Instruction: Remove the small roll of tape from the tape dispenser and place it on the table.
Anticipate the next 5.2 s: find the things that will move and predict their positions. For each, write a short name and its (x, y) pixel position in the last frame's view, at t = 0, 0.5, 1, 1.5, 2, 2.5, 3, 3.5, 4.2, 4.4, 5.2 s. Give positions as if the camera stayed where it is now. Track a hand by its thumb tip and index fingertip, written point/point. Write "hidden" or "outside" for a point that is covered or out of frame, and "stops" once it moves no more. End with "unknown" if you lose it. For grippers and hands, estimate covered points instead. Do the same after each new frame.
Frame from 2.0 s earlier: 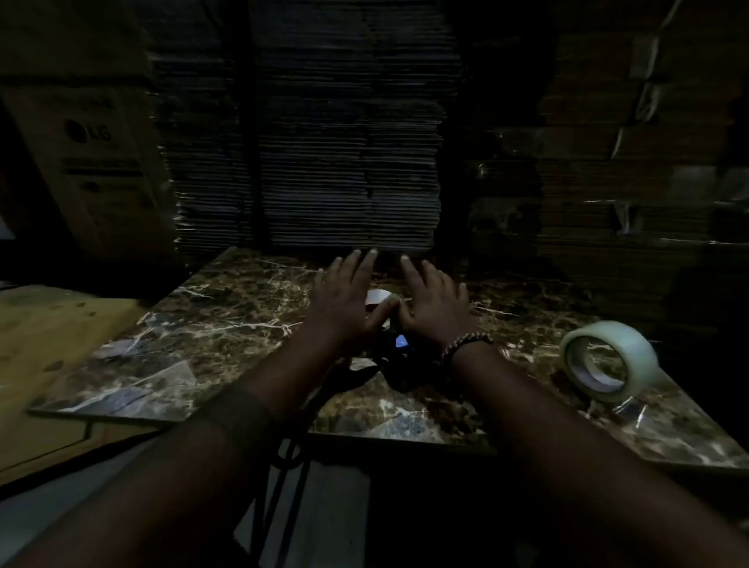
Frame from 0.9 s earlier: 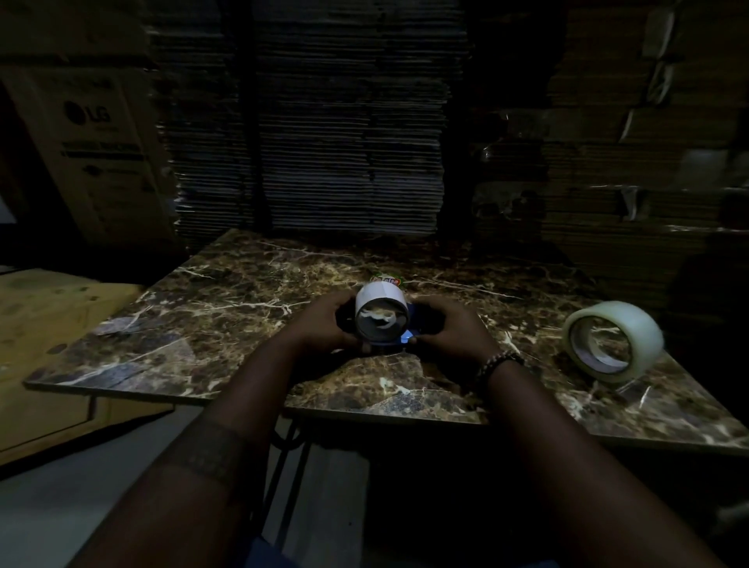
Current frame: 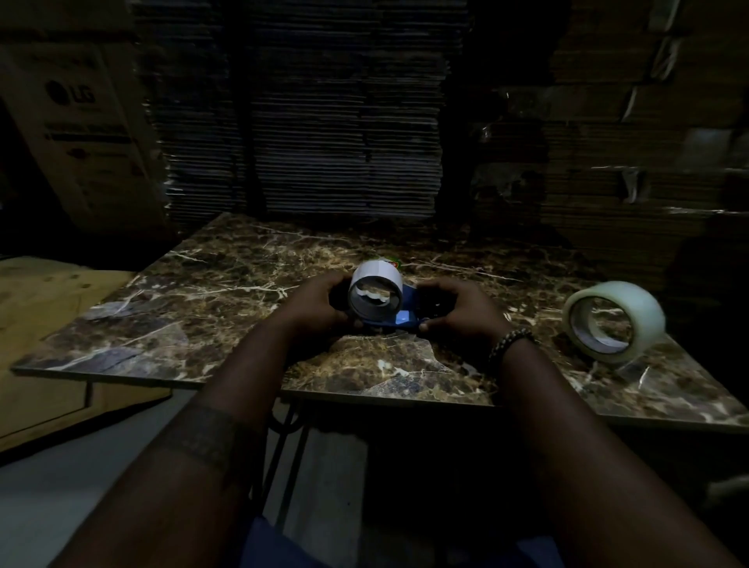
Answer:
blue tape dispenser: (391, 314) (391, 314) (391, 314) (394, 317) (395, 321) (401, 326) (402, 329) (398, 329) (389, 317) stops
small white tape roll: (376, 290) (376, 290) (376, 291) (385, 294) (392, 296) (403, 297) (401, 298) (400, 299) (379, 293) (376, 291) (356, 284)
left hand: (351, 331)/(357, 288) (359, 330)/(357, 285) (353, 328)/(361, 286) (361, 333)/(364, 296) (357, 338)/(372, 300) (359, 335)/(378, 313) (373, 316)/(376, 291) (390, 332)/(392, 279) (353, 311)/(364, 286) (351, 291)/(355, 283) (359, 318)/(358, 267)
right hand: (425, 335)/(421, 292) (425, 334)/(418, 294) (424, 333)/(418, 295) (433, 310)/(442, 294) (432, 316)/(429, 301) (418, 321)/(408, 293) (422, 314)/(415, 285) (400, 327)/(403, 265) (422, 300)/(416, 272) (423, 308)/(418, 273) (349, 286)/(332, 262)

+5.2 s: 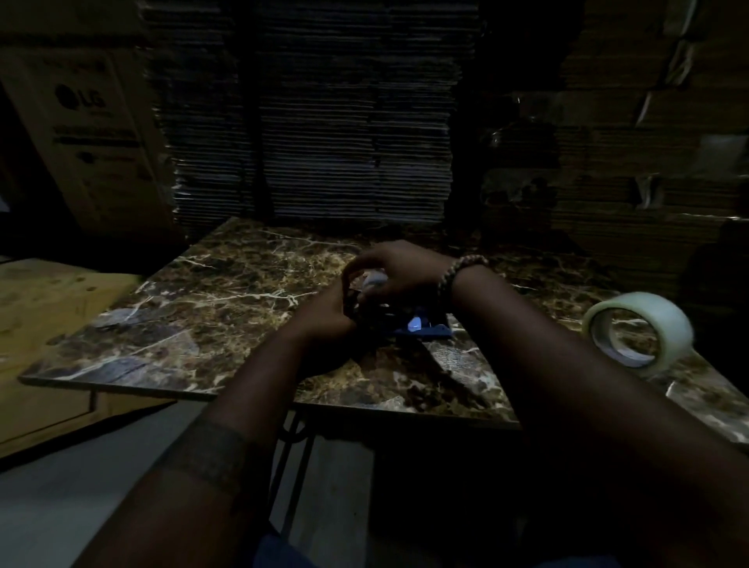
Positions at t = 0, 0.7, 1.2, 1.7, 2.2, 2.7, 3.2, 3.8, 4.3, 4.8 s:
blue tape dispenser: (404, 323) (403, 318) (407, 316) (407, 316) (409, 317) (414, 316) (414, 318) (416, 318) (415, 308) (415, 307)
small white tape roll: (370, 293) (397, 283) (414, 282) (415, 283) (417, 281) (416, 278) (416, 277) (427, 278) (445, 278) (484, 270)
left hand: (372, 328)/(371, 275) (373, 340)/(361, 277) (369, 332)/(360, 275) (369, 338)/(367, 282) (381, 336)/(375, 286) (380, 336)/(389, 306) (391, 317)/(410, 286) stops
right hand: (363, 296)/(345, 271) (397, 277)/(385, 242) (434, 288)/(429, 257) (440, 316)/(439, 269) (439, 319)/(444, 298) (439, 318)/(433, 279) (416, 304)/(425, 252) (425, 303)/(432, 253) (443, 304)/(447, 254) (468, 291)/(501, 248)

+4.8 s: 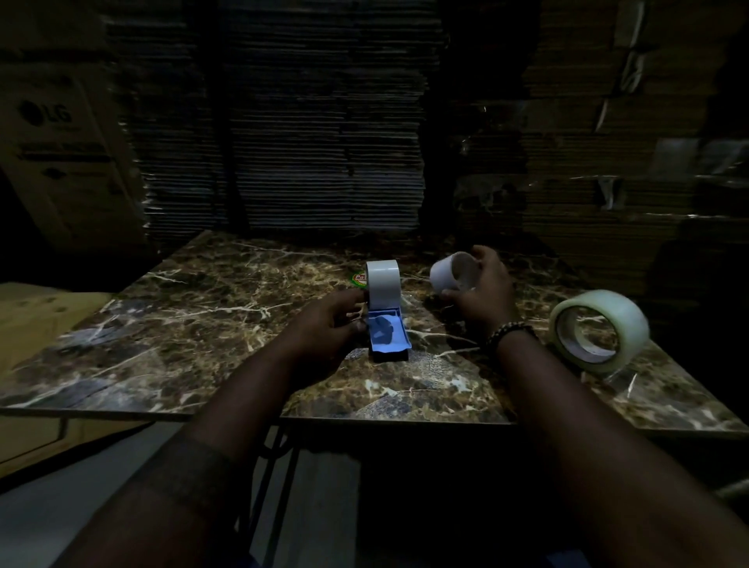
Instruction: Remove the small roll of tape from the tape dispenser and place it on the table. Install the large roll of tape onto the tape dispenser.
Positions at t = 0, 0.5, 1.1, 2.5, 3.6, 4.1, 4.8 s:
left hand: (366, 328)/(378, 299) (381, 344)/(377, 295) (352, 336)/(361, 289) (335, 309)/(336, 310) (335, 304)/(336, 308) (333, 301)/(332, 304) (332, 286)/(328, 268)
right hand: (439, 296)/(470, 252) (442, 296)/(468, 261) (406, 312)/(408, 283) (409, 329)/(400, 304) (409, 327)/(403, 299) (418, 307)/(425, 279) (546, 321)/(554, 286)

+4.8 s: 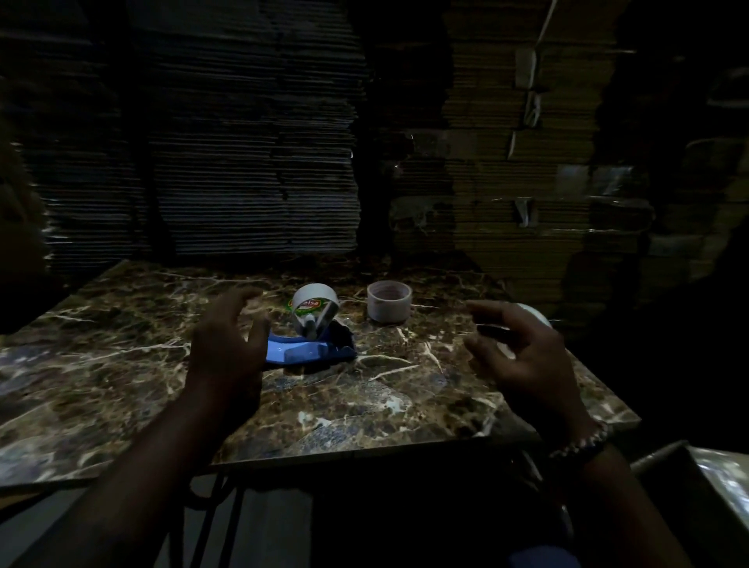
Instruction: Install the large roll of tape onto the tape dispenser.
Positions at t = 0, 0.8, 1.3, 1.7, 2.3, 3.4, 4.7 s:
large clear tape roll: (521, 331) (528, 336) (521, 340) (515, 337) (520, 340) (404, 318) (330, 331)
left hand: (262, 316)/(256, 297) (531, 351)/(521, 299) (530, 362)/(527, 302) (533, 353)/(516, 296) (527, 360)/(510, 294) (375, 313)/(372, 269) (315, 333)/(297, 306)
right hand: (465, 337)/(469, 304) (527, 342)/(528, 307) (527, 376)/(544, 313) (535, 375)/(542, 322) (538, 369)/(535, 332) (443, 321)/(434, 300) (351, 339)/(346, 293)

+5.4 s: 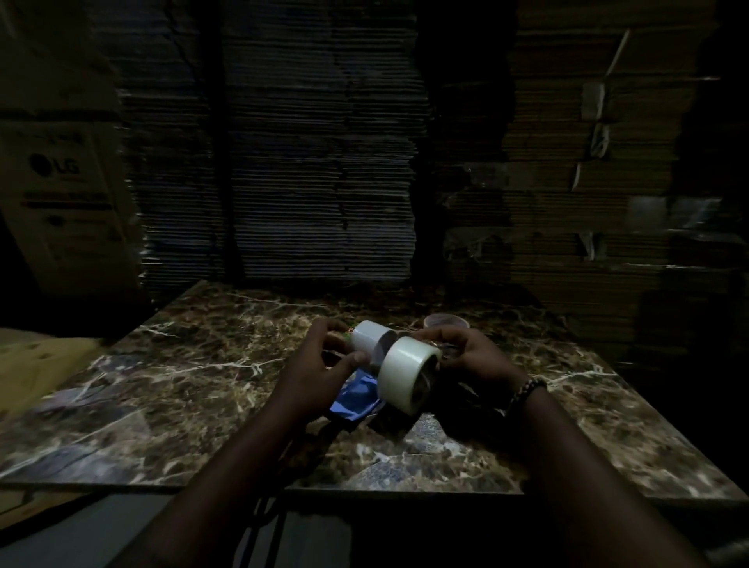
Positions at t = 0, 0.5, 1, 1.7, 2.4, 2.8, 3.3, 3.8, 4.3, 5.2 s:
blue tape dispenser: (364, 377) (362, 381) (361, 383) (369, 388) (366, 389) (367, 392) (372, 406) (366, 410) (362, 416) (358, 397)
large clear tape roll: (408, 374) (409, 377) (404, 382) (405, 344) (395, 355) (395, 354) (385, 357) (374, 357) (366, 356) (353, 352)
left hand: (366, 353)/(351, 333) (357, 355)/(356, 351) (355, 353)/(352, 350) (354, 357)/(354, 354) (342, 342)/(354, 353) (354, 352)/(355, 327) (358, 357)/(359, 331) (373, 363)/(369, 335) (381, 376)/(364, 334) (354, 380)/(343, 335)
right hand: (430, 371)/(416, 340) (443, 364)/(436, 345) (395, 395)/(419, 347) (402, 336)/(409, 319) (394, 393)/(404, 319) (399, 403)/(406, 324) (388, 398)/(400, 329) (379, 395)/(392, 327) (369, 391)/(382, 325) (399, 314)/(393, 326)

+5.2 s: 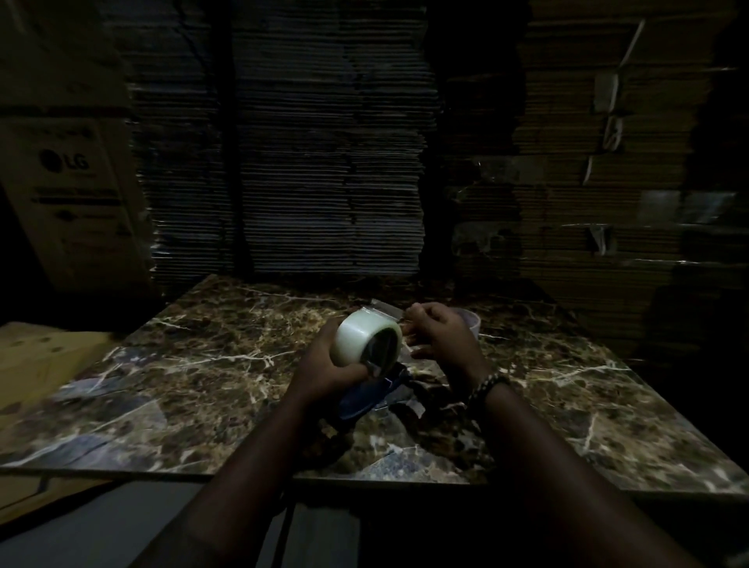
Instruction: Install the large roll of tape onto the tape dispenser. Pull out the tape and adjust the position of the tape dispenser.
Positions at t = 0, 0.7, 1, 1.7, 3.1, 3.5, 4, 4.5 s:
blue tape dispenser: (370, 390) (361, 390) (361, 392) (353, 387) (357, 390) (353, 395) (356, 391) (362, 392)
large clear tape roll: (366, 344) (358, 346) (358, 346) (349, 347) (329, 359) (336, 358) (340, 360) (342, 361)
left hand: (369, 371)/(356, 328) (352, 350)/(342, 312) (345, 330)/(341, 311) (329, 354)/(325, 329) (325, 390)/(325, 350) stops
right hand: (412, 306)/(406, 319) (375, 314)/(386, 329) (386, 337)/(386, 331) (355, 308)/(364, 322) (331, 321)/(335, 333) (370, 346)/(377, 348) (387, 364)/(391, 363) (406, 366)/(407, 364)

